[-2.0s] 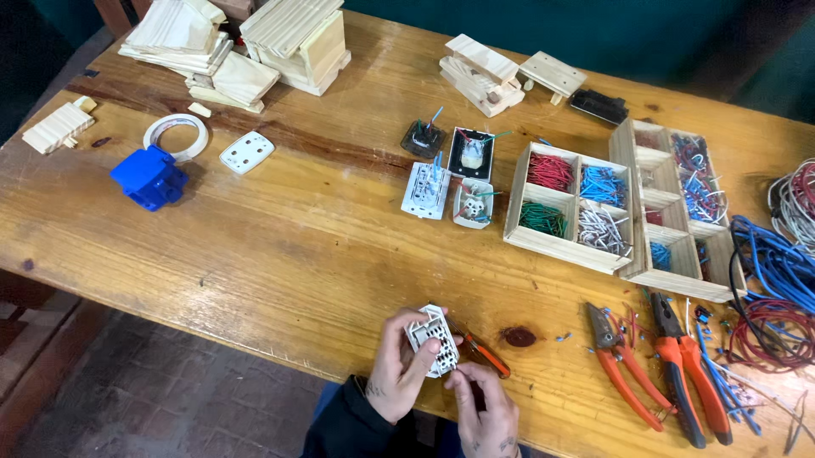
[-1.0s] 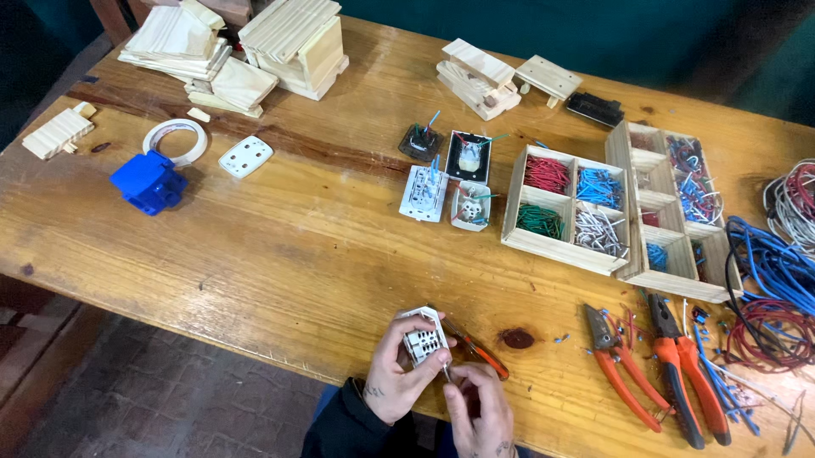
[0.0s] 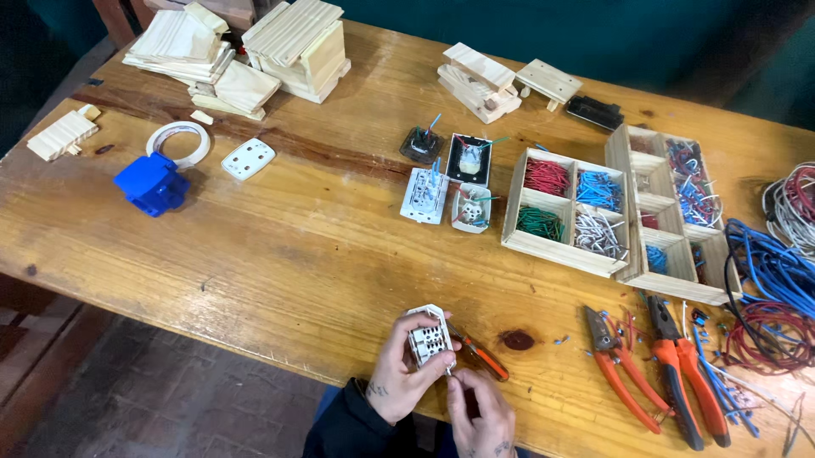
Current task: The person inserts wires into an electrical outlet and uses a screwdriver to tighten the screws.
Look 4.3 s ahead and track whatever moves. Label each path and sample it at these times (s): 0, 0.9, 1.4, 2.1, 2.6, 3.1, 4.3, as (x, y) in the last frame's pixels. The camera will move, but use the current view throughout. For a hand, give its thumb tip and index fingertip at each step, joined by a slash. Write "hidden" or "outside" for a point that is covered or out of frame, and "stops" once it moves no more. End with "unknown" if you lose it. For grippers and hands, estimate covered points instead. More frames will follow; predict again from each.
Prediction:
orange-handled screwdriver: (479, 352) (479, 352) (479, 352) (484, 354) (543, 343) (493, 325) (458, 296)
left hand: (452, 359)/(435, 328) (444, 349)/(432, 323) (442, 356)/(417, 297) (438, 343)/(425, 291) (438, 344)/(435, 303) stops
right hand: (452, 384)/(455, 373) (445, 381)/(449, 374) (448, 383)/(453, 384) (492, 375)/(499, 350) (576, 359)/(574, 340) (514, 343)/(518, 314) (457, 304)/(450, 283)

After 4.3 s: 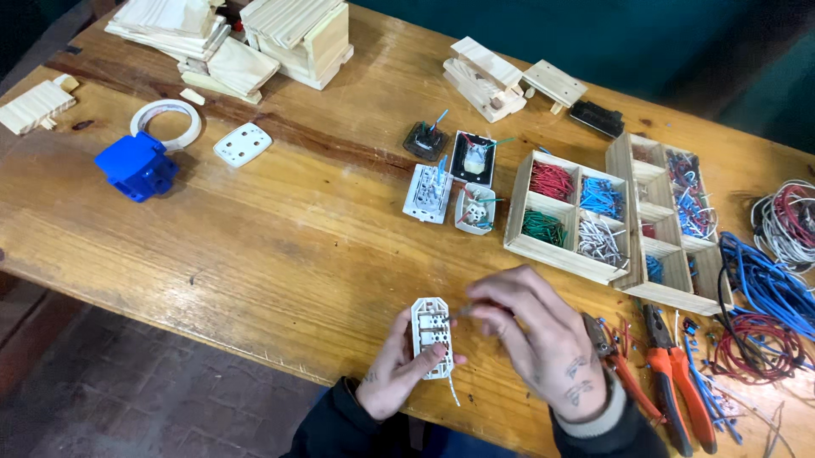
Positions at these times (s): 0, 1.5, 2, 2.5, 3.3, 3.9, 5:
orange-handled screwdriver: (481, 307) (486, 291) (491, 294) (480, 295) (487, 302) (487, 300) (481, 291)
right hand: (479, 315)/(471, 292) (465, 302)/(485, 272) (478, 307)/(491, 280) (500, 314)/(478, 297) (479, 307)/(469, 277) (468, 306)/(491, 293) (500, 298)/(479, 270)

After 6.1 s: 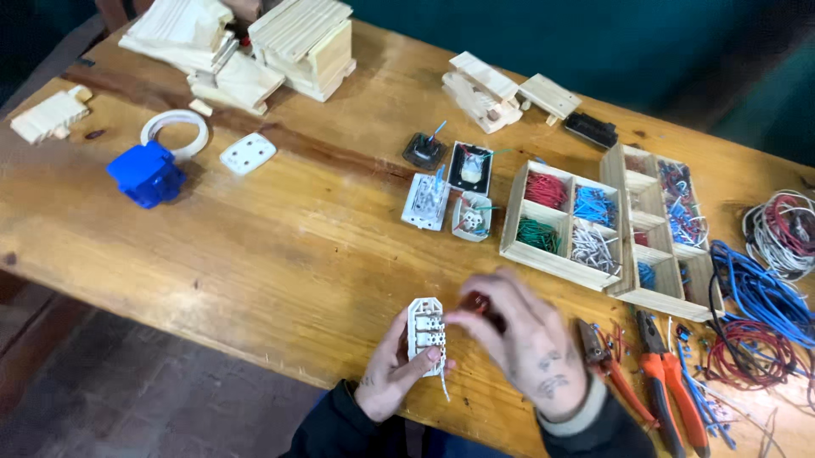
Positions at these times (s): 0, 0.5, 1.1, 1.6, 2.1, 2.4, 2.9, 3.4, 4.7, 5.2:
orange-handled screwdriver: (471, 305) (522, 330) (491, 334) (484, 333) (471, 320) (479, 313) stops
short white wire: (444, 387) (446, 374) (450, 379) (450, 377) (453, 382) (451, 382) (453, 383) (453, 377) stops
left hand: (435, 352)/(431, 308) (433, 349)/(426, 305) (432, 347)/(426, 303) (430, 344)/(425, 303) (420, 336)/(432, 305) (419, 335)/(429, 307) (428, 345)/(435, 310) (420, 335)/(426, 308) stops
right hand: (445, 327)/(463, 290) (520, 338)/(509, 327) (488, 350)/(489, 324) (485, 350)/(484, 323) (478, 330)/(465, 303) (461, 317)/(481, 298) (449, 318)/(478, 306) (472, 323)/(483, 295) (473, 317)/(478, 282) (465, 309)/(485, 298)

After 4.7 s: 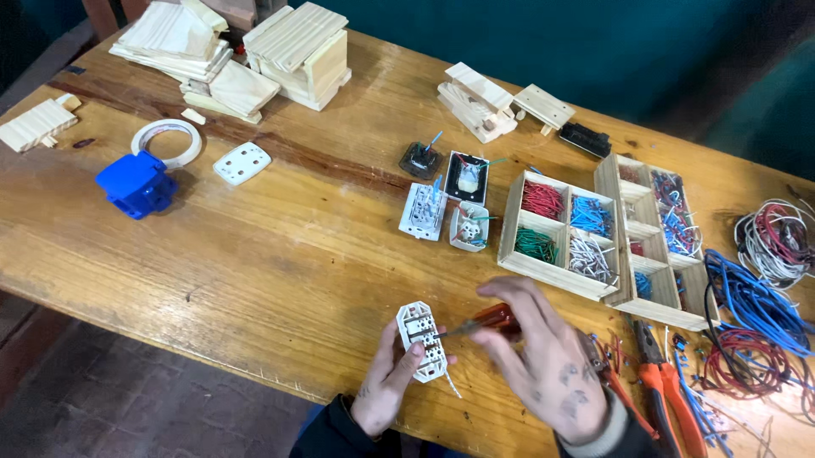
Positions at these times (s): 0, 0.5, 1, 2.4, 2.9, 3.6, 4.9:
orange-handled screwdriver: (480, 322) (482, 320) (481, 320) (487, 347) (495, 362) (482, 348) (499, 338)
right hand: (475, 331)/(480, 295) (468, 322)/(487, 311) (456, 340)/(486, 305) (484, 364)/(484, 329) (496, 374)/(499, 346) (469, 359)/(477, 332) (489, 344)/(488, 308)

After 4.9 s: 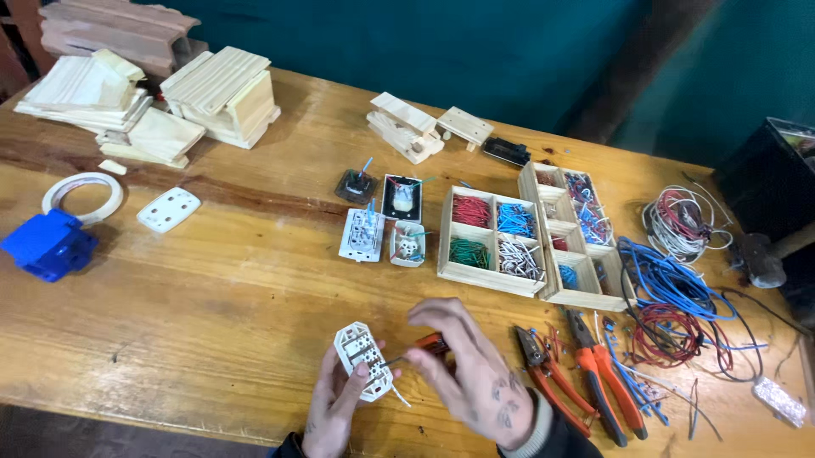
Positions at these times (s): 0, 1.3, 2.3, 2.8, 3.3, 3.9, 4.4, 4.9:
orange-handled screwdriver: (422, 347) (417, 352) (413, 358) (419, 359) (411, 354) (419, 351) (501, 373) (525, 395)
right hand: (412, 354)/(411, 320) (430, 360)/(411, 341) (407, 372)/(405, 320) (409, 364)/(414, 337) (405, 368)/(418, 340) (417, 358)/(443, 339) (525, 398)/(526, 377) (517, 418)/(532, 406)

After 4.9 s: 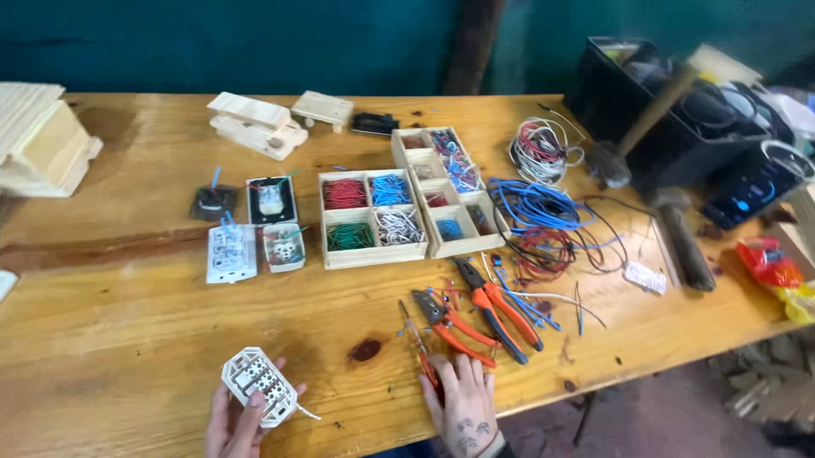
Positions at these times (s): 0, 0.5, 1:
white electrical outlet module: (260, 385) (265, 385) (279, 382)
short blue-gray wire piece: (578, 309) (580, 302) (592, 324)
left hand: (260, 399)/(249, 362) (266, 397)/(254, 360) (278, 396)/(269, 365)
right hand: (421, 378)/(432, 362) (580, 318)/(590, 314) (584, 328)/(583, 334)

